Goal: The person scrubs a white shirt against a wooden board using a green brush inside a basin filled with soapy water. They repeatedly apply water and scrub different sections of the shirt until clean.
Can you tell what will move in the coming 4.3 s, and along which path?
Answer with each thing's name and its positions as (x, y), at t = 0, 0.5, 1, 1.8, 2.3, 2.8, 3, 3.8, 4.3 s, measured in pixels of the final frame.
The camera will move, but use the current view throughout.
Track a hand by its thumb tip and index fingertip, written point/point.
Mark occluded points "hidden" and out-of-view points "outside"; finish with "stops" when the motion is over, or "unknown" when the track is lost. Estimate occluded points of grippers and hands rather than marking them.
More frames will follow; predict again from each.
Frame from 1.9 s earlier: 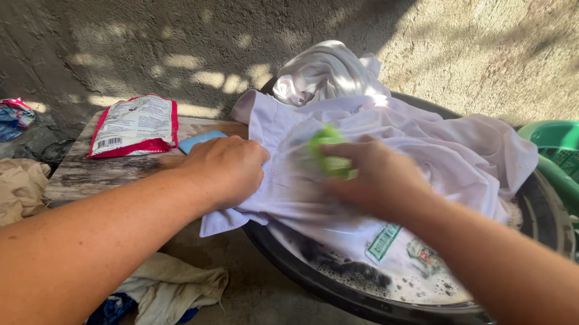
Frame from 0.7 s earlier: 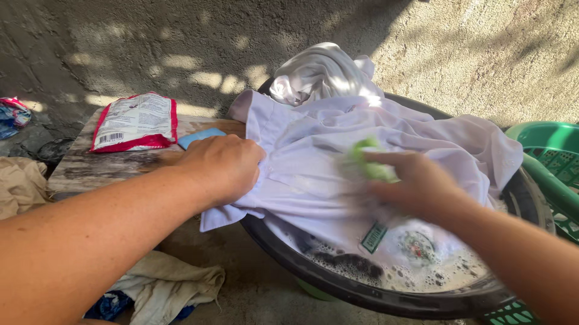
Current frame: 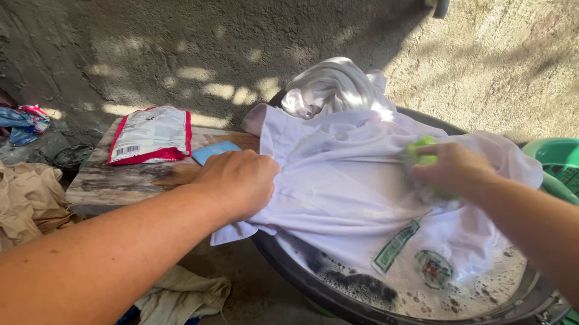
green scrub brush: (422, 162) (435, 168) (477, 191) (461, 258) (400, 165) (393, 166) (363, 176) (407, 164) (472, 190)
white shirt with green patches: (371, 185) (377, 182) (385, 181) (376, 166) (382, 186) (371, 185) (371, 182) (368, 185) (364, 183)
left hand: (263, 179)/(262, 182) (265, 179)/(264, 180) (263, 176)/(273, 166) (427, 198)/(418, 190) (326, 170)/(306, 167) (302, 202)/(269, 190) (300, 204)/(271, 189) (299, 204)/(274, 190) (305, 181)/(288, 163)
right hand: (402, 174)/(402, 153) (414, 192)/(412, 171) (461, 193)/(458, 160) (491, 273)/(434, 237) (398, 199)/(382, 150) (387, 193)/(378, 167) (380, 205)/(363, 169) (398, 184)/(391, 157) (464, 184)/(484, 163)

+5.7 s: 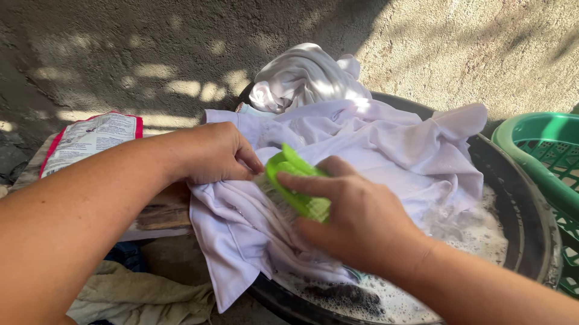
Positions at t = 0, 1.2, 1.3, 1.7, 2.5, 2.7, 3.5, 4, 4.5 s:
green scrub brush: (297, 185) (406, 166) (433, 174) (397, 167) (377, 170) (349, 176) (523, 101) (368, 153) (375, 151)
white shirt with green patches: (339, 176) (333, 185) (334, 184) (333, 184) (328, 186) (329, 186) (354, 182) (344, 183) (342, 185)
left hand: (249, 181)/(259, 172) (249, 183)/(257, 171) (249, 183)/(257, 171) (250, 182)/(258, 172) (251, 183)/(260, 173) (249, 181)/(258, 171) (303, 75)/(294, 73) (297, 204)/(293, 191) (282, 211)/(270, 202)
right hand: (326, 213)/(311, 177) (396, 194)/(394, 160) (412, 185)/(413, 157) (391, 195)/(387, 164) (377, 202)/(374, 174) (363, 209)/(352, 169) (499, 116)/(534, 93) (374, 178)/(363, 144) (372, 179)/(367, 148)

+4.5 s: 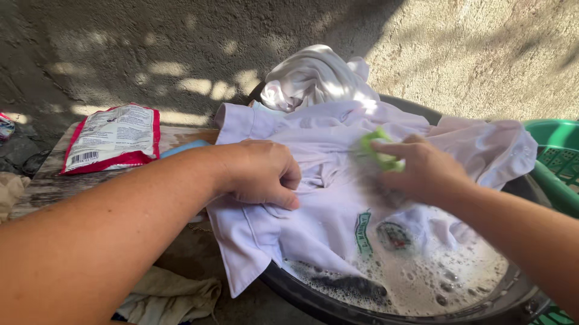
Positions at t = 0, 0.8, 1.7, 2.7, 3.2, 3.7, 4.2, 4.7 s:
green scrub brush: (380, 153) (330, 181) (367, 124) (411, 101) (424, 269) (426, 192) (373, 151) (395, 167)
white shirt with green patches: (348, 185) (356, 172) (346, 190) (398, 155) (399, 143) (360, 149) (364, 173) (362, 171)
left hand: (290, 209)/(278, 200) (290, 206)/(280, 199) (290, 158)/(269, 151) (315, 186)/(324, 149) (365, 183)/(375, 174) (284, 166)/(284, 168) (262, 191)/(269, 191) (271, 201)/(270, 200)
right hand: (377, 180)/(372, 151) (356, 199)/(348, 167) (361, 140)/(358, 119) (405, 104)/(415, 79) (458, 279)/(409, 242) (429, 212)/(384, 198) (366, 180)/(358, 149) (392, 188)/(383, 155)

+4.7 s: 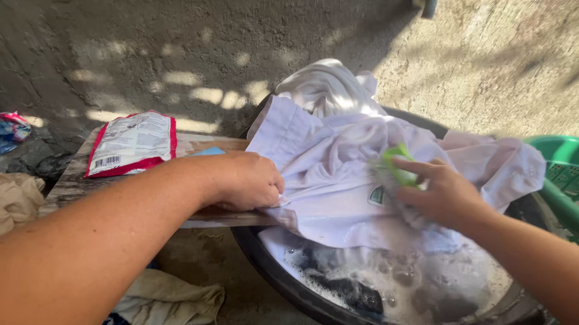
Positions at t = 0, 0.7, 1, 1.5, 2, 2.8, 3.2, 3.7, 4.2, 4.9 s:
green scrub brush: (398, 173) (410, 179) (397, 185) (354, 167) (325, 152) (434, 193) (416, 162) (337, 167) (337, 179) (395, 190)
white shirt with green patches: (366, 176) (369, 181) (374, 178) (374, 172) (381, 159) (373, 172) (370, 164) (395, 159) (397, 160) (372, 168)
left hand: (278, 202)/(277, 201) (278, 204)/(271, 201) (278, 199)/(276, 198) (274, 191)/(279, 193) (278, 176)/(289, 176) (267, 176)/(279, 177) (270, 173)/(277, 179) (274, 183)/(274, 185) (272, 186)/(270, 188) (269, 189)/(269, 188)
right hand: (395, 194)/(387, 162) (398, 199)/(394, 168) (397, 207)/(391, 178) (355, 197)/(345, 166) (336, 181)/(333, 148) (420, 193)/(418, 167) (406, 171)/(409, 136) (346, 194)/(345, 151) (346, 219)/(334, 179) (387, 222)/(385, 186)

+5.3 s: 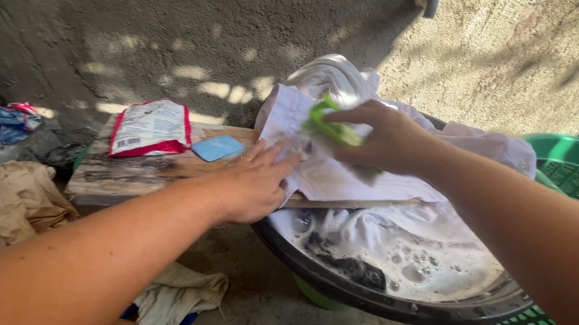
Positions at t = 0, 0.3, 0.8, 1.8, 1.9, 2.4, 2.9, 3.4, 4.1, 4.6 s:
green scrub brush: (331, 126) (237, 125) (324, 115) (348, 180) (398, 171) (382, 163) (362, 137) (332, 135) (339, 174) (345, 191)
white shirt with green patches: (371, 162) (342, 167) (342, 167) (400, 154) (385, 152) (378, 152) (370, 146) (376, 151) (385, 151) (386, 153)
left hand: (281, 189)/(290, 153) (281, 192)/(270, 149) (243, 179)/(259, 149) (312, 152)/(313, 142) (317, 154)/(316, 136) (304, 127)/(314, 118) (284, 116)/(297, 86) (292, 150)/(295, 143) (288, 195)/(283, 192) (282, 201)/(278, 197)
right hand: (339, 157)/(330, 122) (255, 151)/(232, 130) (318, 128)/(314, 105) (361, 207)/(358, 181) (397, 200)/(395, 175) (378, 188)/(375, 166) (354, 156)/(351, 137) (327, 155)/(325, 134) (348, 202)/(348, 173) (355, 216)/(353, 186)

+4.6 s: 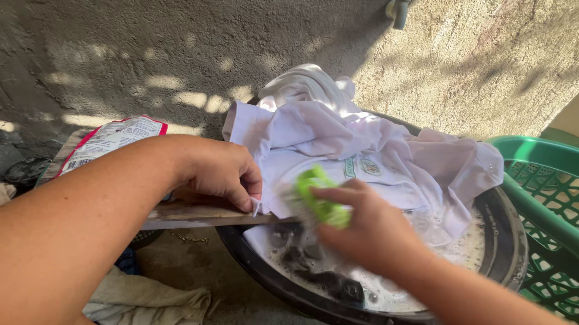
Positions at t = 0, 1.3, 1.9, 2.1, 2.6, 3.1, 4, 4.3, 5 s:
green scrub brush: (319, 199) (387, 189) (307, 206) (373, 193) (356, 187) (429, 202) (411, 244) (367, 268) (317, 137)
white shirt with green patches: (353, 162) (346, 162) (350, 157) (349, 161) (347, 161) (348, 159) (355, 170) (352, 172) (346, 177)
left hand: (253, 212)/(249, 208) (251, 210)/(247, 207) (254, 212)/(250, 209) (254, 210)/(251, 205) (250, 212)/(245, 207) (260, 196)/(251, 187) (285, 171)/(287, 173) (284, 163)/(297, 156) (269, 167)/(269, 133)
right hand: (330, 225)/(328, 193) (377, 220)/(374, 190) (329, 235)/(327, 203) (375, 222)/(371, 195) (360, 214)/(356, 184) (428, 183)/(418, 194) (428, 263)/(385, 211) (388, 294)/(351, 253) (320, 161)/(305, 121)

